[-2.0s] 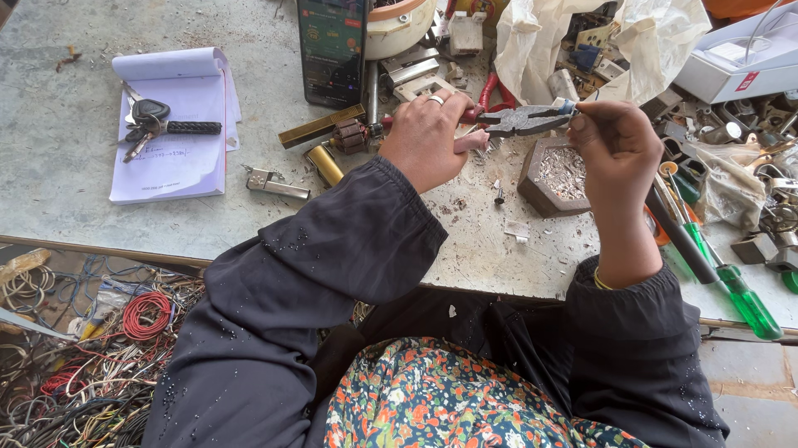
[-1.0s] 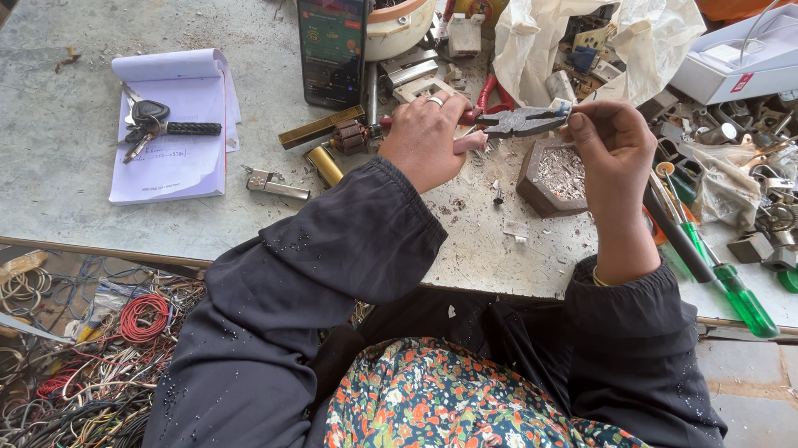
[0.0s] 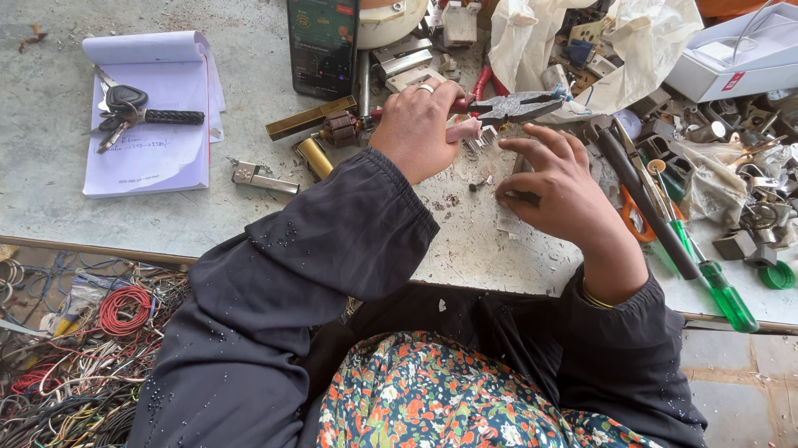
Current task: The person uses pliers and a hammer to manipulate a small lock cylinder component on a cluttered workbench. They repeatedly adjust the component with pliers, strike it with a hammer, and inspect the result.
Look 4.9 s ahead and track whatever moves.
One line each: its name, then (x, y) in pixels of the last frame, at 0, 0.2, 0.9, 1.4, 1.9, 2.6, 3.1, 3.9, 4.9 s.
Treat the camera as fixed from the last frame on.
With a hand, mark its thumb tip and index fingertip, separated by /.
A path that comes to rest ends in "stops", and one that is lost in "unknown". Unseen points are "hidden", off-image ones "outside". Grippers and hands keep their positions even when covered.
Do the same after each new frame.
red-handled pliers: (496, 107) (497, 110) (488, 106) (493, 123) (496, 145) (496, 147) (504, 143) (484, 107) (478, 116)
small light-blue and white component: (560, 95) (561, 95) (558, 90) (558, 117) (560, 143) (554, 144) hidden hidden hidden
left hand: (479, 131)/(459, 104) (478, 132)/(460, 104) (473, 129)/(454, 96) (480, 141)/(454, 113) (488, 154)/(474, 125) (483, 158)/(461, 129) (487, 154)/(461, 126) (466, 127)/(451, 92) (464, 133)/(456, 81)
right hand: (507, 208)/(504, 197) (510, 210)/(508, 199) (513, 200)/(512, 193) (700, 117)/(702, 105) outside outside outside (540, 104)/(531, 88) (612, 56)/(602, 31)

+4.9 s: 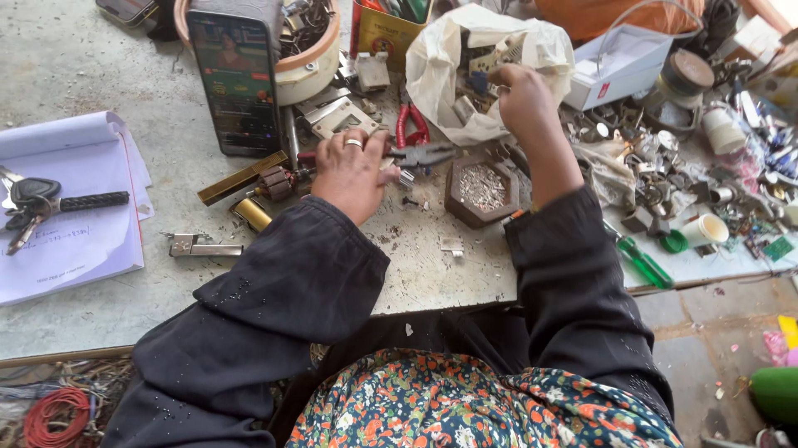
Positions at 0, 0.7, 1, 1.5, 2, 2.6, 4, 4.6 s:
red-handled pliers: (407, 156) (401, 163) (401, 160) (364, 151) stops
dark blue plastic connector: (480, 82) (486, 86) (485, 98) (625, 83) (717, 74) hidden (495, 127) (441, 161)
left hand: (398, 172)/(381, 128) (399, 183)/(383, 132) (406, 186)/(388, 130) (413, 179)/(413, 134) (424, 175)/(424, 130) (423, 180)/(424, 136) (431, 170)/(423, 113) (429, 164)/(437, 141)
right hand: (507, 92)/(495, 72) (503, 84)/(499, 71) (503, 108)/(496, 77) (701, 43)/(734, 31) (711, 75)/(729, 62) (736, 60)/(733, 52) (498, 148)/(501, 112) (445, 179)/(450, 151)

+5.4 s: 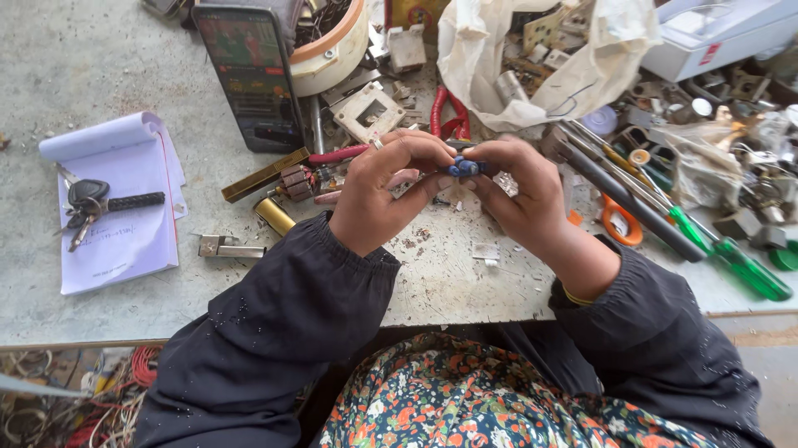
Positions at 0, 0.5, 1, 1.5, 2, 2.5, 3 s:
dark blue plastic connector: (463, 167) (681, 198) (705, 389) (590, 411) (580, 406) stops
left hand: (444, 182)/(445, 159) (417, 128)/(413, 109) (414, 220)/(400, 181) (574, 420)/(599, 395) (563, 417)/(587, 394) (563, 415)/(585, 392) (561, 413)/(581, 389)
right hand: (466, 179)/(474, 152) (716, 209)/(702, 165) (716, 403)/(745, 390) (588, 437)/(624, 416) (593, 409)/(612, 407) (576, 430)/(612, 398) (590, 415)/(616, 410)

